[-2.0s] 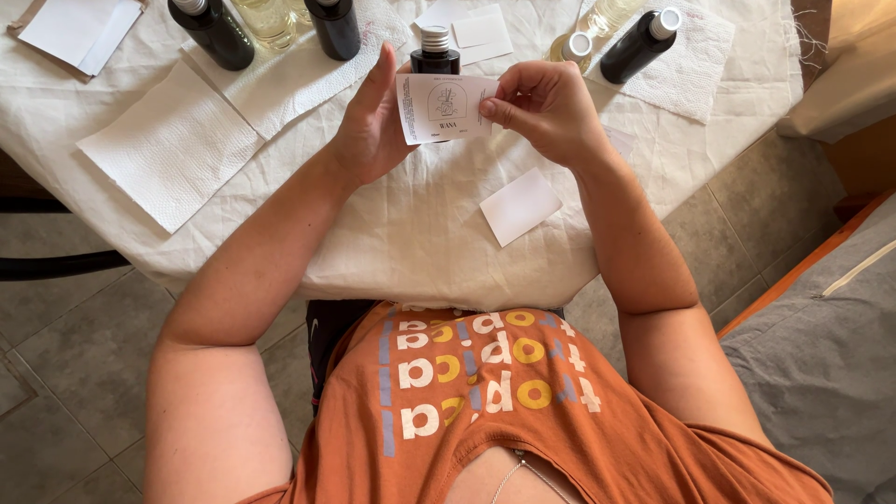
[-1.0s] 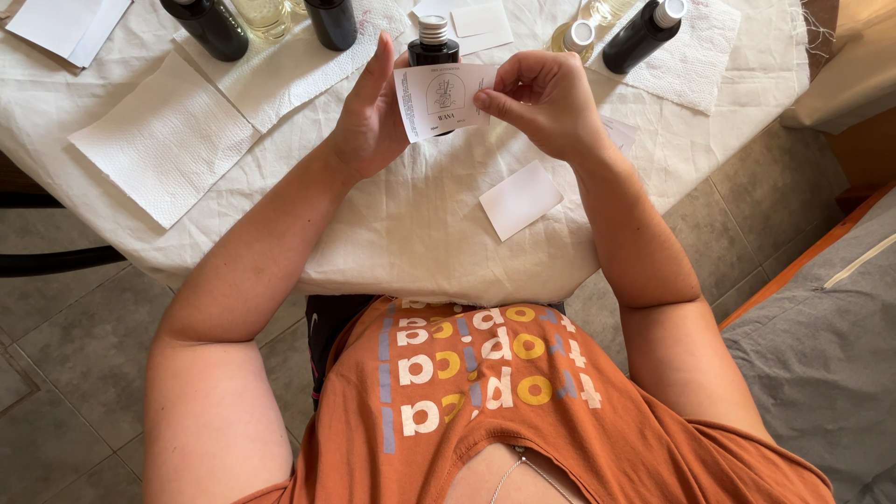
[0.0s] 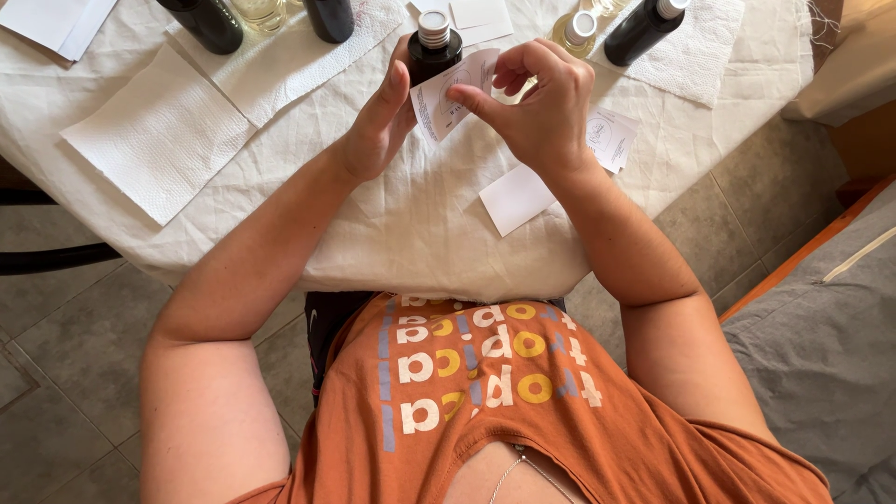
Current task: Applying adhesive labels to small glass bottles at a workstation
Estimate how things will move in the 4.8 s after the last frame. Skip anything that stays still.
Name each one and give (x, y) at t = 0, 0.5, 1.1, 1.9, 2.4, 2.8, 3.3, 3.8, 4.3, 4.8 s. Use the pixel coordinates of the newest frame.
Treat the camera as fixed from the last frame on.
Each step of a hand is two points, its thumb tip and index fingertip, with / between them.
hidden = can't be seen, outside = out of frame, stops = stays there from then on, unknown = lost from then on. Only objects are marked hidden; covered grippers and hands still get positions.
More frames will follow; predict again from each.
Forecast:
black glass bottle with silver cap: (434, 63) (426, 64) (421, 63) (455, 77) (442, 75) (444, 70) (441, 65) (433, 59) (436, 59) (441, 62)
white printed adhesive label: (455, 92) (433, 87) (426, 84) (458, 105) (446, 107) (447, 98) (447, 90) stops
left hand: (403, 61)/(452, 57) (341, 10)/(460, 43) (322, 5)/(459, 39) (454, 137)/(431, 18) (457, 126)/(415, 28) (458, 121)/(422, 23) (459, 113)/(417, 17) (451, 106)/(409, 18) (450, 118)/(417, 18) (456, 100)/(423, 26)
right hand: (448, 91)/(500, 79) (445, 142)/(429, 47) (443, 153)/(418, 58) (447, 148)/(489, 36) (463, 186)/(454, 79) (466, 188)/(438, 110) (464, 157)/(438, 70) (459, 159)/(430, 80) (453, 177)/(427, 117) (460, 146)/(426, 58)

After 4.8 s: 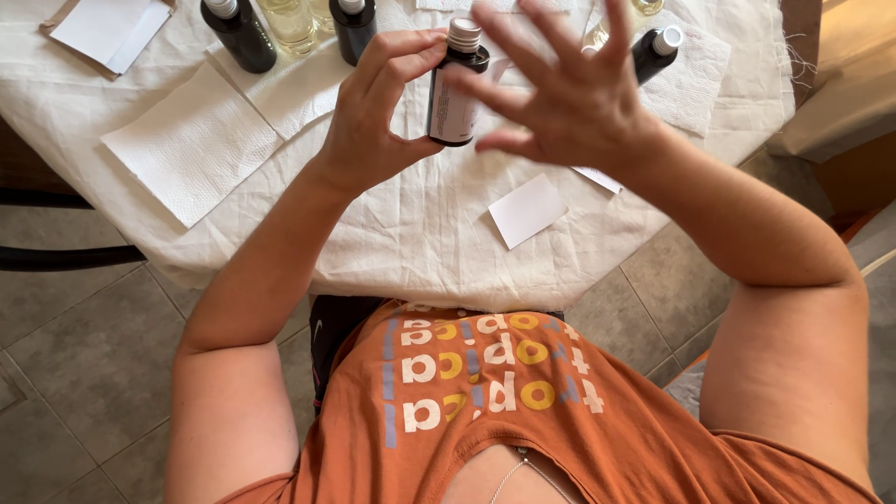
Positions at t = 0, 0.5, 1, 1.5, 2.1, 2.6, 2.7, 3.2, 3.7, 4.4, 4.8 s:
black glass bottle with silver cap: (456, 84) (453, 79) (452, 82) (458, 85) (452, 79) (462, 81) (462, 88) (468, 104) (467, 90) (470, 113) (468, 99)
white printed adhesive label: (458, 106) (455, 102) (452, 106) (459, 100) (459, 97) (460, 109) (458, 121) (482, 127) (483, 106) (480, 139) (478, 119)
left hand: (468, 118)/(443, 52) (464, 118)/(434, 44) (457, 112)/(420, 32) (466, 118)/(427, 34) (466, 151)/(400, 15) (466, 127)/(433, 29) (467, 132)/(434, 35) (490, 177)/(468, 94) (499, 144)/(507, 138) (475, 181)/(476, 108) (498, 155)/(508, 148)
right hand: (470, 161)/(443, 80) (451, 180)/(432, 105) (443, 157)/(428, 76) (460, 162)/(424, 130) (463, 170)/(491, 35) (463, 168)/(493, 36) (499, 153)/(495, 33) (498, 95)/(460, 89) (503, 91)/(469, 83) (504, 106)/(465, 76) (506, 101)/(468, 78)

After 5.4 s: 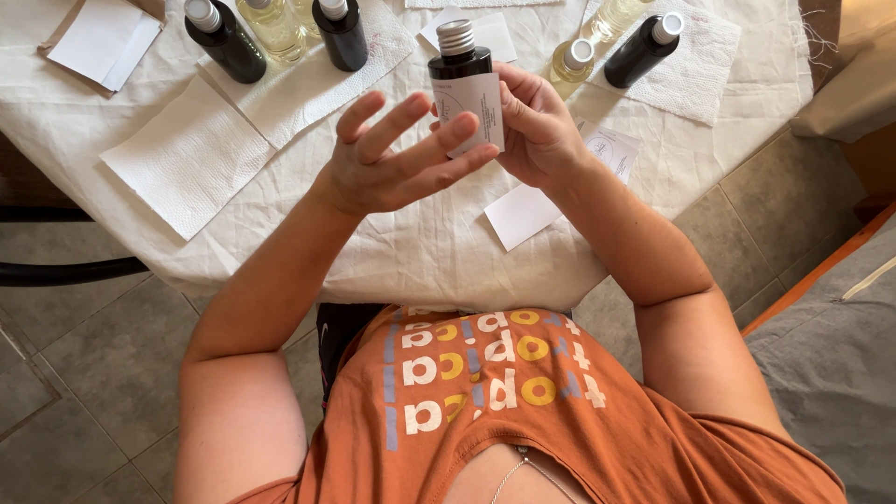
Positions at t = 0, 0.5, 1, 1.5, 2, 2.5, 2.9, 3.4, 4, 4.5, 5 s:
black glass bottle with silver cap: (463, 91) (469, 110) (474, 89) (471, 96) (466, 103) (461, 112) (459, 107) (464, 105) (473, 92) (454, 115) (473, 170)
white printed adhesive label: (468, 112) (470, 135) (474, 109) (472, 116) (466, 126) (463, 134) (459, 124) (463, 123) (470, 114) (450, 143) (455, 179)
left hand: (490, 146)/(491, 143) (472, 169)/(469, 105) (473, 143)/(478, 140) (483, 139)/(471, 112) (479, 138)/(469, 108) (472, 180)/(470, 95) (475, 153)/(491, 133) (467, 164)/(476, 149) (477, 173)/(399, 33) (485, 150)/(481, 107) (480, 207)/(474, 180)
right hand: (501, 91)/(469, 73) (504, 109)/(453, 91) (513, 94)/(457, 78) (503, 97)/(458, 77) (497, 101)/(453, 85) (490, 109)/(450, 90) (491, 100)/(453, 92) (499, 104)/(451, 95) (504, 96)/(460, 78) (475, 125)/(471, 89) (473, 132)/(516, 143)

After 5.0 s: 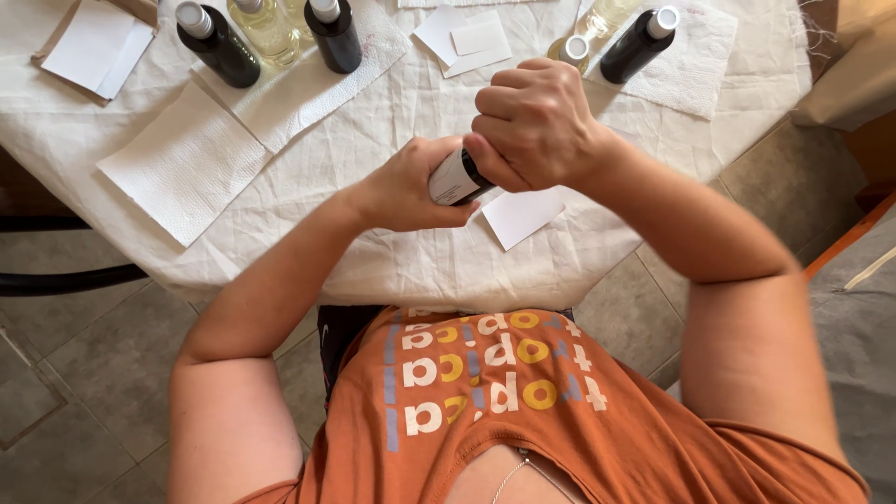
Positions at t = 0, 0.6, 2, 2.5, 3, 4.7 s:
black glass bottle with silver cap: (469, 169) (452, 112) hidden hidden hidden hidden
white printed adhesive label: (451, 179) (437, 131) hidden hidden hidden hidden
clear bottle of yellow liquid: (567, 56) (567, 56) (567, 56) (567, 56) (459, 121) (591, 28)
left hand: (477, 206)/(470, 179) (466, 153)/(443, 136) (427, 81)/(417, 146) (436, 89)/(428, 140) (475, 156)/(461, 97) (460, 134)/(458, 105)
right hand: (468, 131)/(511, 142) (444, 126)/(449, 87) (638, 43)/outside (625, 38)/outside (464, 133)/(464, 92) (634, 42)/(685, 15)

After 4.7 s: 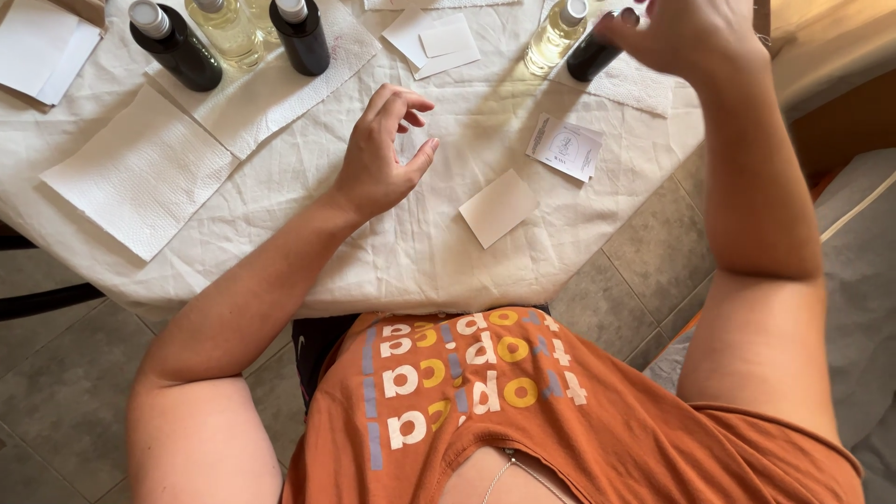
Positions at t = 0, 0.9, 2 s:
black glass bottle with silver cap: (599, 48) (418, 123) (419, 142)
left hand: (435, 142)/(432, 113) (445, 158)/(427, 107) (442, 180)/(417, 135)
right hand: (596, 50)/(640, 25) (504, 186)/(535, 161) (556, 164)/(582, 125)

